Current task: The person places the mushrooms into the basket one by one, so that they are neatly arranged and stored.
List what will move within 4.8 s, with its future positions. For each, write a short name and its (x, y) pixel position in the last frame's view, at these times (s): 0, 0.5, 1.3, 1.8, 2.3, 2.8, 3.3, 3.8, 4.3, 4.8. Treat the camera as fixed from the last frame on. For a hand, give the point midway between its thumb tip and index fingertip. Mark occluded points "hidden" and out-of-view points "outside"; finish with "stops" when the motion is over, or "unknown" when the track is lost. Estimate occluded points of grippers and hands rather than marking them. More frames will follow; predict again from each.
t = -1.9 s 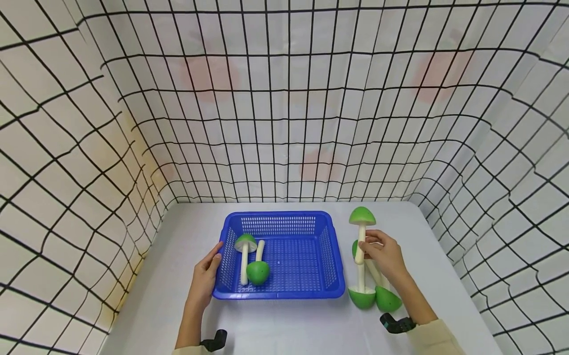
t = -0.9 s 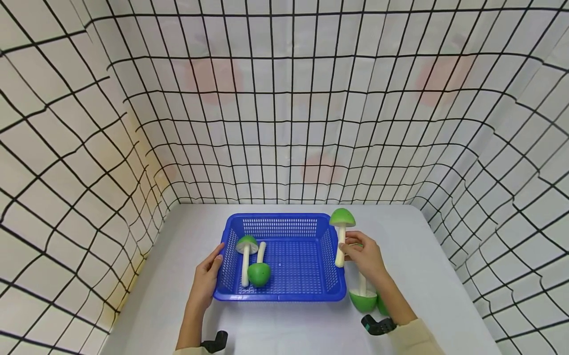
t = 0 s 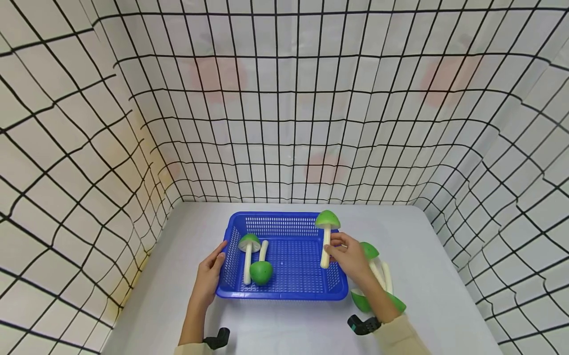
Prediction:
green-capped toy mushroom: (327, 234) (318, 234) (307, 234) (301, 236) (294, 239) (283, 242) (281, 245) (279, 247) (276, 251) (276, 253)
right hand: (329, 240) (322, 240) (309, 240) (304, 242) (296, 245) (287, 247) (284, 251) (283, 254) (281, 257) (280, 260)

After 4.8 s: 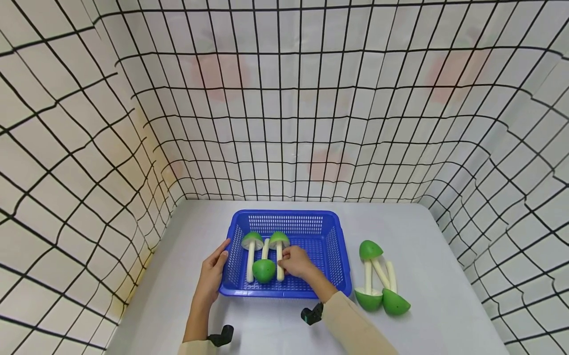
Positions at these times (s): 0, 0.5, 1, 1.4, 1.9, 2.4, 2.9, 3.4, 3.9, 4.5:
right hand: (284, 258) (283, 262) (285, 262) (293, 255) (306, 247) (328, 239) (348, 238) (362, 243) (372, 246) (383, 254)

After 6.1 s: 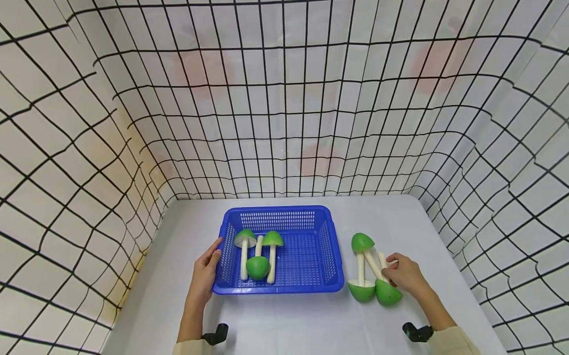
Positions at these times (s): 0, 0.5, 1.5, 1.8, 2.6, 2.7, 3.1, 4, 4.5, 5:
green-capped toy mushroom: (386, 281) (389, 269) (359, 249) (347, 248) (324, 245) (322, 245) (313, 247) (299, 256) (293, 259) (290, 261)
right hand: (388, 266) (392, 253) (361, 230) (350, 229) (329, 228) (326, 228) (318, 231) (303, 239) (298, 243) (294, 245)

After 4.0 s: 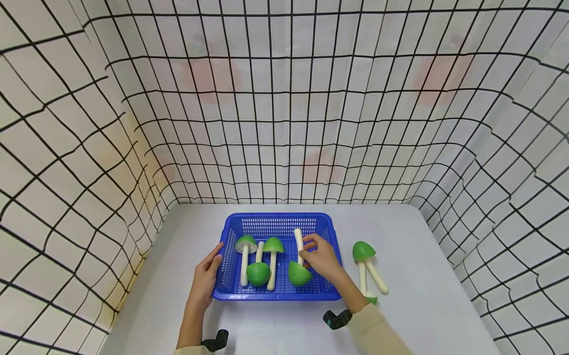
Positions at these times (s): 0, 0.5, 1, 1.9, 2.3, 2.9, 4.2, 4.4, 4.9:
green-capped toy mushroom: (300, 262) (295, 265) (291, 267) (284, 268) stops
right hand: (305, 245) (299, 249) (295, 251) (292, 256) (292, 256) (307, 248) (361, 248) (365, 251) (376, 261)

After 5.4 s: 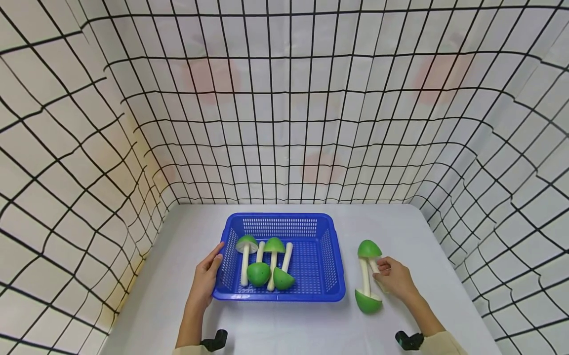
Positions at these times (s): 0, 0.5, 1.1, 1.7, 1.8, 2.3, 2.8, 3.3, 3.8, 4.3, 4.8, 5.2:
green-capped toy mushroom: (373, 262) (373, 263) (373, 261) (371, 249) (370, 247) (362, 239) (347, 235) (327, 234) (313, 239) (306, 246) (304, 252) (302, 255)
right hand: (379, 269) (380, 273) (380, 271) (376, 259) (375, 257) (365, 249) (350, 244) (330, 246) (315, 249) (309, 257) stops

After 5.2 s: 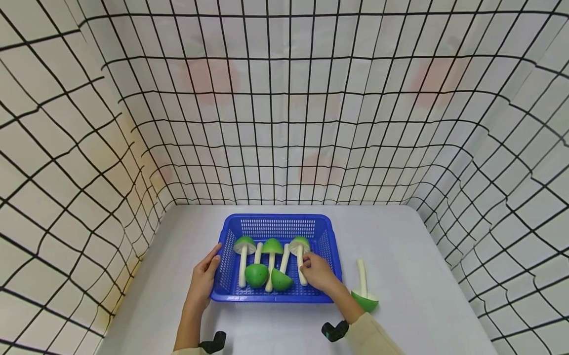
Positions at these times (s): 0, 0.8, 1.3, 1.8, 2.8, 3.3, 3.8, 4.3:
right hand: (305, 262) (302, 265) (303, 267) (304, 260) (337, 245) (351, 248) (361, 253) (368, 261)

